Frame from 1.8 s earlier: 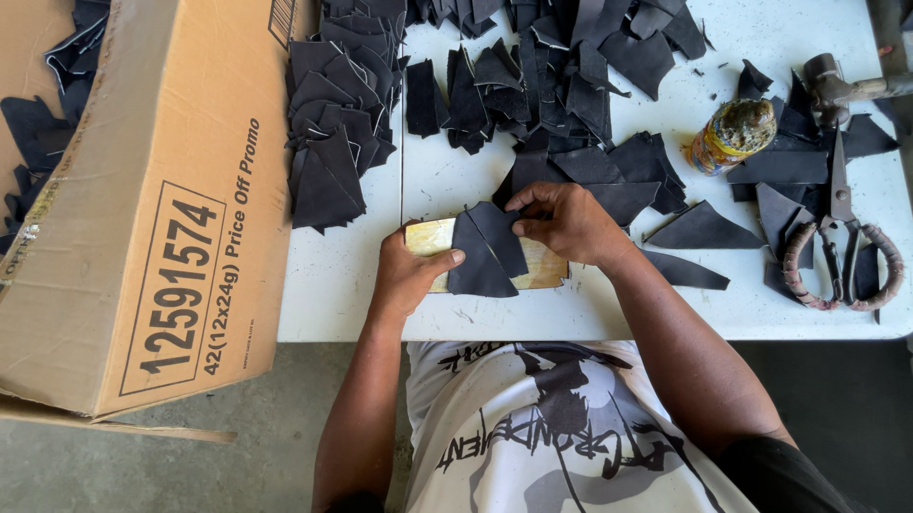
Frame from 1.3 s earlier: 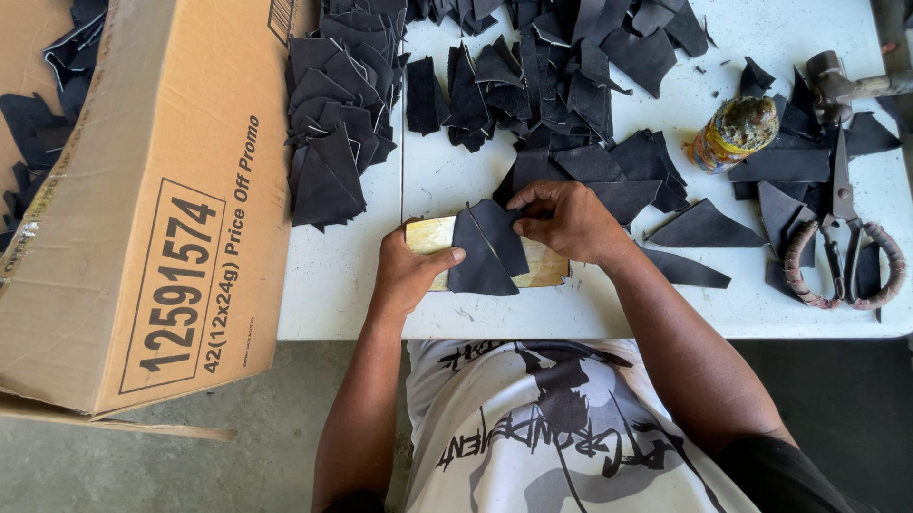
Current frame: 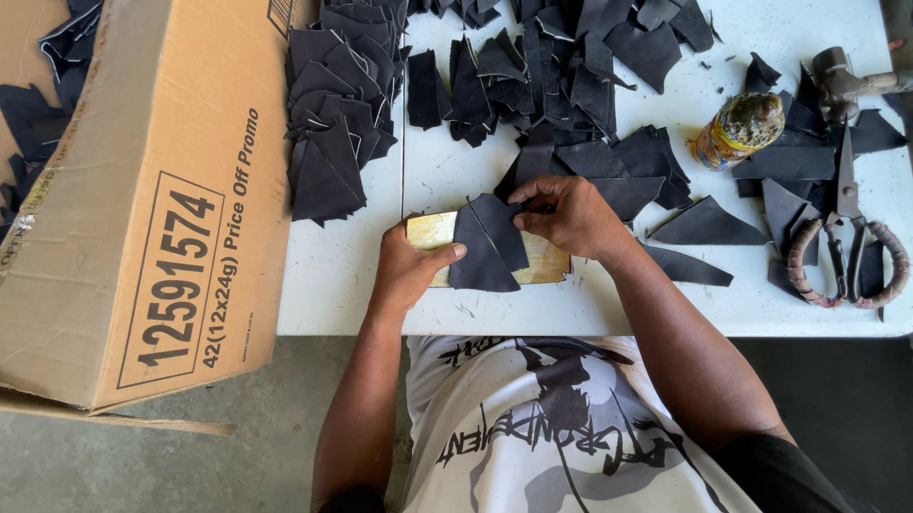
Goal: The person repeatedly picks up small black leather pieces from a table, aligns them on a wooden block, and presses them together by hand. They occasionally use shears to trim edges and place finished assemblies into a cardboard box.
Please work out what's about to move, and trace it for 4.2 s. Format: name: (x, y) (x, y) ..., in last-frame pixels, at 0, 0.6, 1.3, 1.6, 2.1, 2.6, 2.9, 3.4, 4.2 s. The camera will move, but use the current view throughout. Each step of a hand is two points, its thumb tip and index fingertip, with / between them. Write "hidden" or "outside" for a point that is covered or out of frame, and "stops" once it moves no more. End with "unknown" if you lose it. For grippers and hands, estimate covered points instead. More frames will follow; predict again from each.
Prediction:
overlapping black leather pieces: (486, 245) (487, 244) (486, 243) (487, 242) (488, 241) (486, 238) (491, 249) (509, 257) (516, 267)
left hand: (462, 249)/(449, 224) (462, 248)/(451, 227) (461, 249)/(448, 230) (461, 247)/(448, 230) (463, 247)/(449, 228) (444, 231)/(389, 196) (483, 228)/(487, 206) (503, 232)/(511, 219) (511, 228)/(516, 218)
right hand: (517, 222)/(512, 201) (519, 219)/(516, 189) (589, 275)/(577, 267) (583, 269)/(579, 265) (556, 260)/(559, 248) (503, 233)/(515, 196) (518, 250)/(511, 203) (536, 236)/(537, 217) (534, 234)/(539, 221)

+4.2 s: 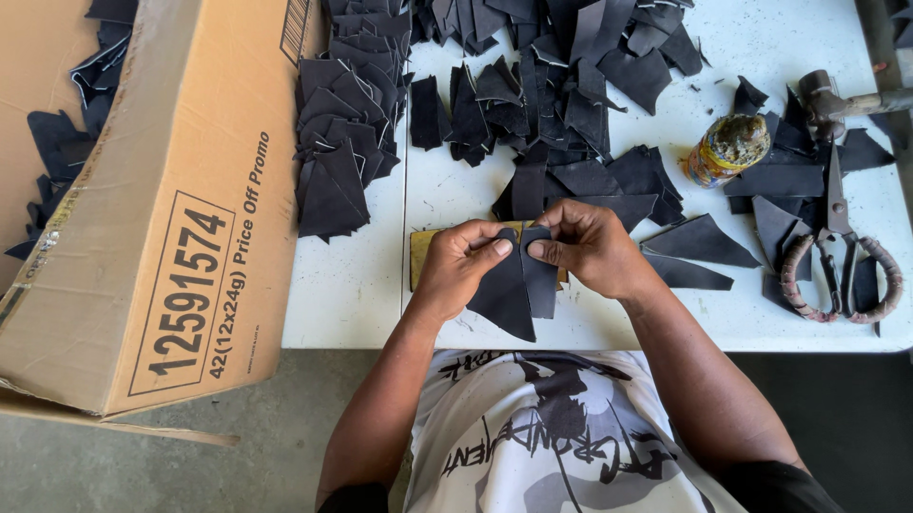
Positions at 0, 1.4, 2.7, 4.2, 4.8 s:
overlapping black leather pieces: (515, 281) (537, 253) (534, 224) (546, 270) (545, 280)
left hand: (509, 243)/(514, 233) (525, 262)/(538, 237) (517, 244)/(521, 215) (537, 269)/(540, 249) (541, 269)/(539, 251)
right hand: (532, 248)/(537, 236) (557, 217)/(562, 213) (560, 247)/(562, 246) (558, 266)/(551, 253) (559, 270)/(557, 268)

